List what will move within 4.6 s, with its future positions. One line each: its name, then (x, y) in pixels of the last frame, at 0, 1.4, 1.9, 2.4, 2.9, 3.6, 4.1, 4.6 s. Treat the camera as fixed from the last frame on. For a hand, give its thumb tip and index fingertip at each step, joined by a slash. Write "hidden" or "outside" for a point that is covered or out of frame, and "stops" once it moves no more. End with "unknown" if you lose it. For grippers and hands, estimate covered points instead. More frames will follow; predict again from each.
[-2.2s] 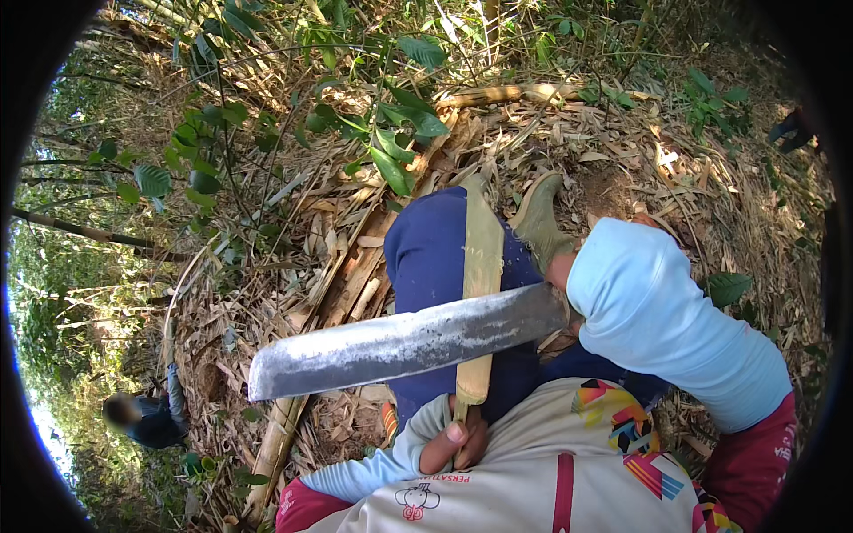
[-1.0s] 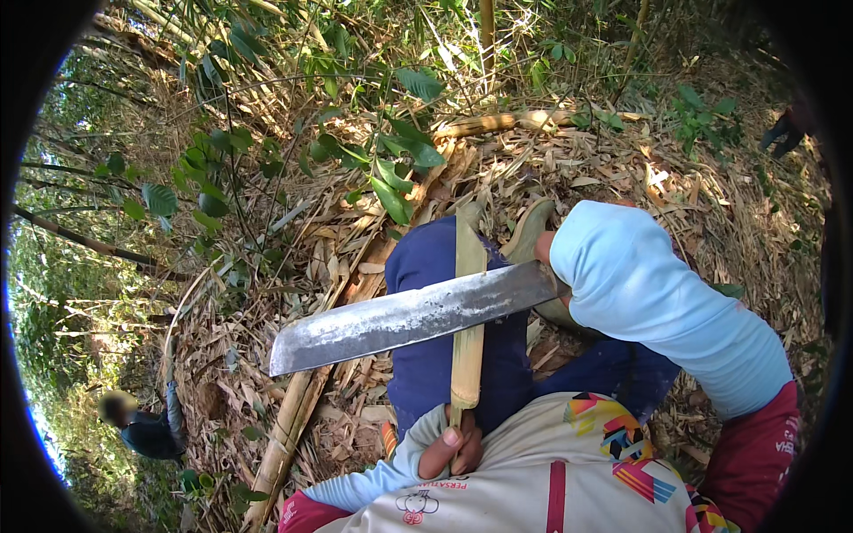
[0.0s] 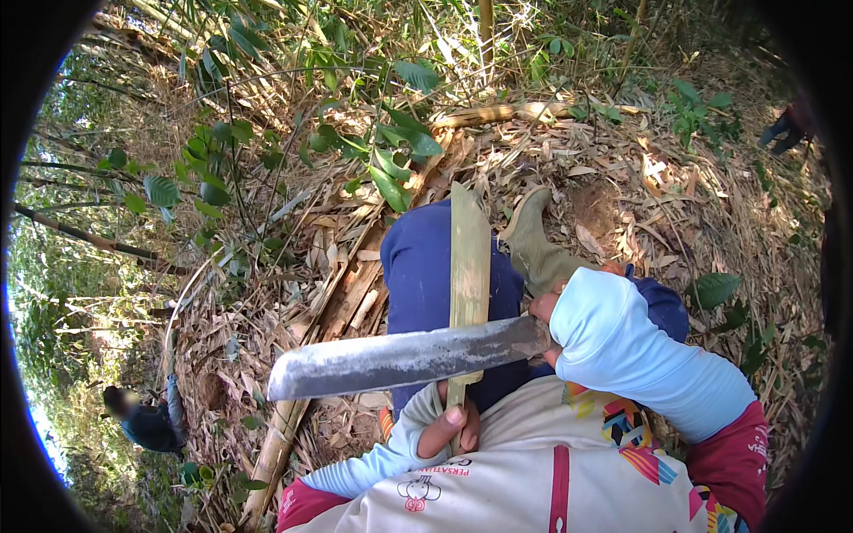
steel machete: (424, 356) (420, 370) (421, 339) (427, 358) (417, 356) (419, 299) (413, 319) (415, 319)
carved bamboo piece with narrow handle: (468, 296) (472, 295) (471, 287) (470, 291) (470, 294) (470, 323) (469, 277) (469, 275)
left hand: (460, 409)/(461, 414) (472, 410)/(465, 416) (472, 410)/(465, 415) (472, 410)/(465, 415) (468, 413)/(461, 418) (468, 411)/(477, 402) (466, 412)/(476, 414) (464, 414)/(472, 420)
right hand: (537, 347)/(554, 323) (541, 325)/(543, 316) (543, 301)/(545, 296) (547, 312)/(545, 303) (548, 317)/(545, 306) (546, 286)/(546, 271) (546, 290)/(542, 273) (544, 274)/(542, 267)

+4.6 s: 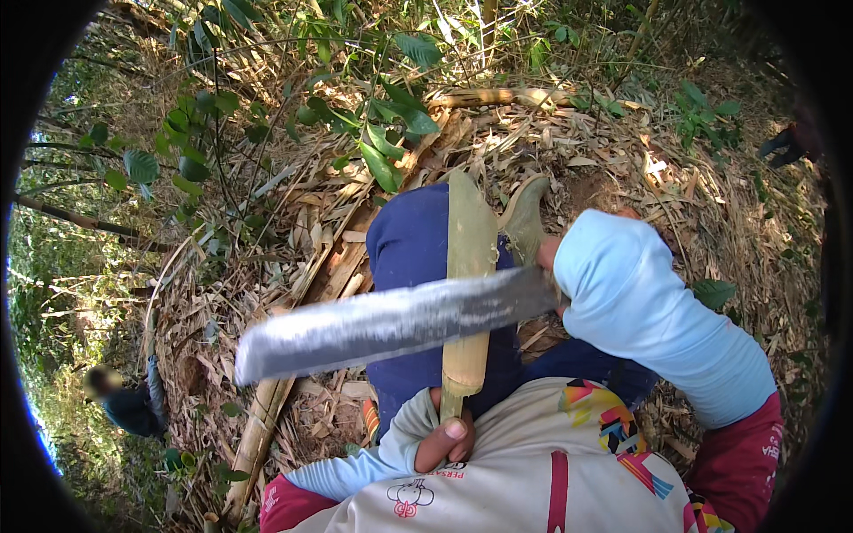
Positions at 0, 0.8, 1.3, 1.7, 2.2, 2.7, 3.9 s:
steel machete: (411, 320) (421, 308) (494, 110) (413, 343) (412, 396) (410, 365) (420, 310)
carved bamboo piece with narrow handle: (471, 270) (462, 326) (462, 294) (468, 288) (466, 293) (464, 293) (464, 326)
right hand: (557, 278)/(554, 268) (564, 286)/(553, 252) (599, 194)/(598, 169) (563, 335)/(564, 305) (548, 369)/(549, 348) (548, 320)/(544, 311) (569, 268)/(550, 230)

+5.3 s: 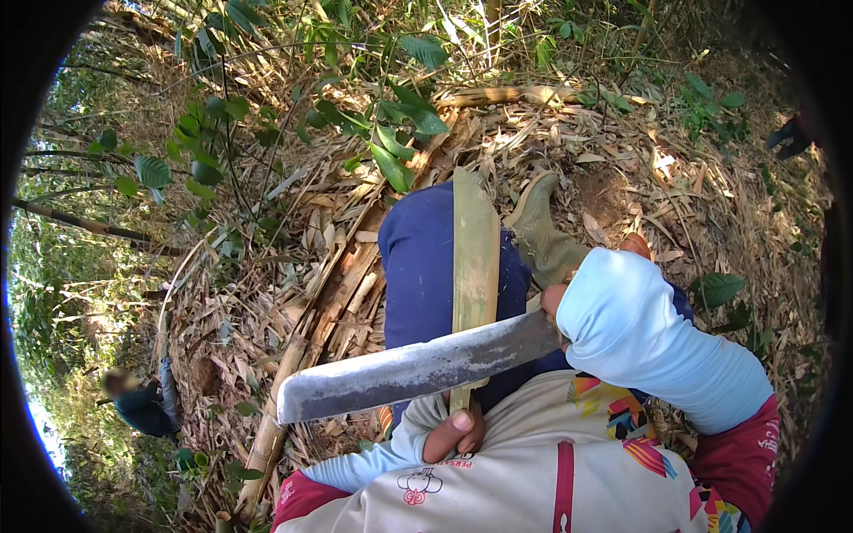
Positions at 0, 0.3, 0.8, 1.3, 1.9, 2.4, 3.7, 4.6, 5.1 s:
steel machete: (431, 365) (430, 305) (437, 299) (442, 296) (511, 69) (431, 350) (425, 338) (526, 89) (604, 196)
carved bamboo piece with narrow handle: (475, 286) (476, 261) (469, 321) (471, 319) (475, 295) (471, 286) (471, 278) (472, 290) (481, 290)
left hand: (469, 412)/(476, 405) (470, 414)/(484, 406) (468, 411)/(485, 404) (468, 410)/(477, 417) (466, 413)/(471, 422) (456, 416)/(472, 415) (458, 414)/(463, 430) (456, 416)/(467, 421) (469, 409)/(482, 402)
right hand: (560, 318)/(561, 313) (580, 276)/(566, 263) (582, 262)/(569, 231) (586, 254)/(566, 218) (630, 130)/(626, 110) (571, 327)/(573, 300) (576, 290)/(560, 267) (587, 185)/(593, 165) (604, 284)/(619, 274)

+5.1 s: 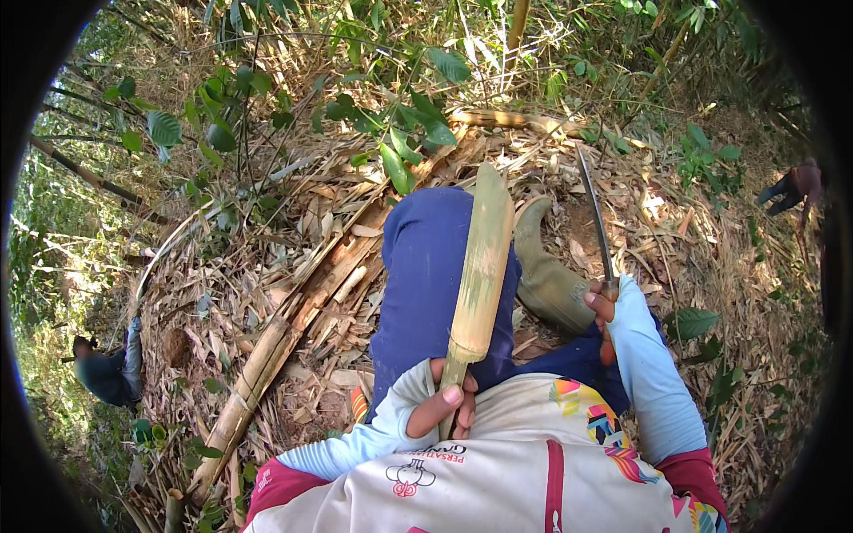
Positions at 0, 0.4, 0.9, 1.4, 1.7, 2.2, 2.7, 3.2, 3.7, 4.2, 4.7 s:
steel machete: (596, 220) (602, 204) (418, 334) (409, 359) (409, 357) (413, 341) (415, 361) (417, 329) (422, 348) (418, 309) (419, 337)
carved bamboo piece with narrow handle: (481, 280) (489, 280) (480, 274) (473, 272) (470, 272) stops
left hand: (459, 390)/(469, 387) (465, 390)/(474, 369) (451, 374)/(473, 372) (452, 380)/(469, 384) (448, 383)/(467, 385) (447, 381)/(469, 384) (449, 389)/(468, 392) stops
right hand: (587, 298)/(601, 292) (602, 290)/(615, 270) (541, 333)/(536, 311) (532, 325)/(530, 316) (533, 317)/(532, 311) (534, 310)/(533, 303) (543, 317)/(540, 312) (539, 295)/(537, 284) (553, 307)/(548, 298) (552, 289)/(546, 277) (552, 301)/(547, 285)

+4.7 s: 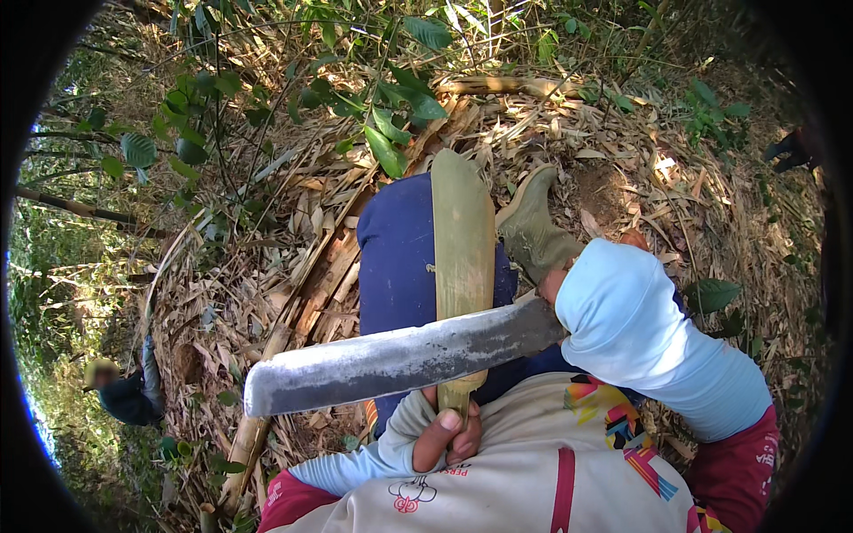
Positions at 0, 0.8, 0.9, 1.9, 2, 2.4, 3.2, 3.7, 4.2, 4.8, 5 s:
steel machete: (417, 357) (420, 339) (424, 331) (542, 69) (554, 75) (453, 280) (431, 367) (432, 317) (436, 345) (442, 320) (442, 242)
carved bamboo piece with narrow handle: (464, 276) (460, 271) (458, 269) (467, 285) (466, 285) (472, 327) (467, 278) (467, 267) (464, 272) (460, 271) (460, 287)
right hand: (569, 303)/(563, 285) (569, 288)/(560, 267) (570, 286)/(563, 262) (598, 176)/(607, 161) (602, 203)/(615, 185) (584, 325)/(591, 281) (575, 337)/(571, 316) (576, 303)/(572, 282) (580, 293)/(570, 282) (598, 272)/(581, 248) (602, 236)/(588, 198)

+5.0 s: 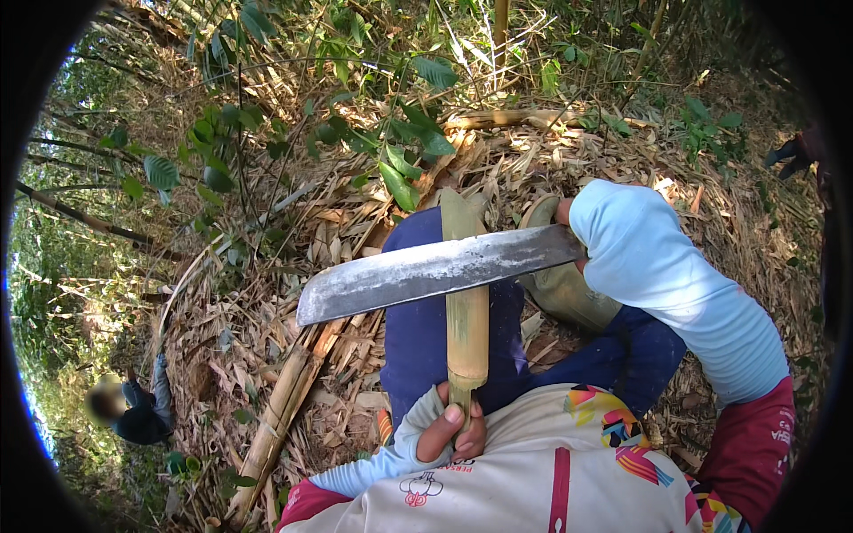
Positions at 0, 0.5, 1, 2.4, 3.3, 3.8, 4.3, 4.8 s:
steel machete: (450, 266) (449, 346) (457, 305) (445, 392) (478, 152) (440, 349) (442, 354) (438, 322)
carved bamboo piece with narrow handle: (467, 305) (471, 291) (471, 333) (468, 296) (469, 305) (472, 296) (469, 297) (467, 280)
right hand: (588, 255)/(574, 224) (582, 300)/(566, 291) (584, 273)/(570, 246) (566, 360)/(564, 340) (600, 197)/(596, 171) (568, 317)/(569, 302) (568, 328)/(562, 301) (573, 299)/(563, 266)

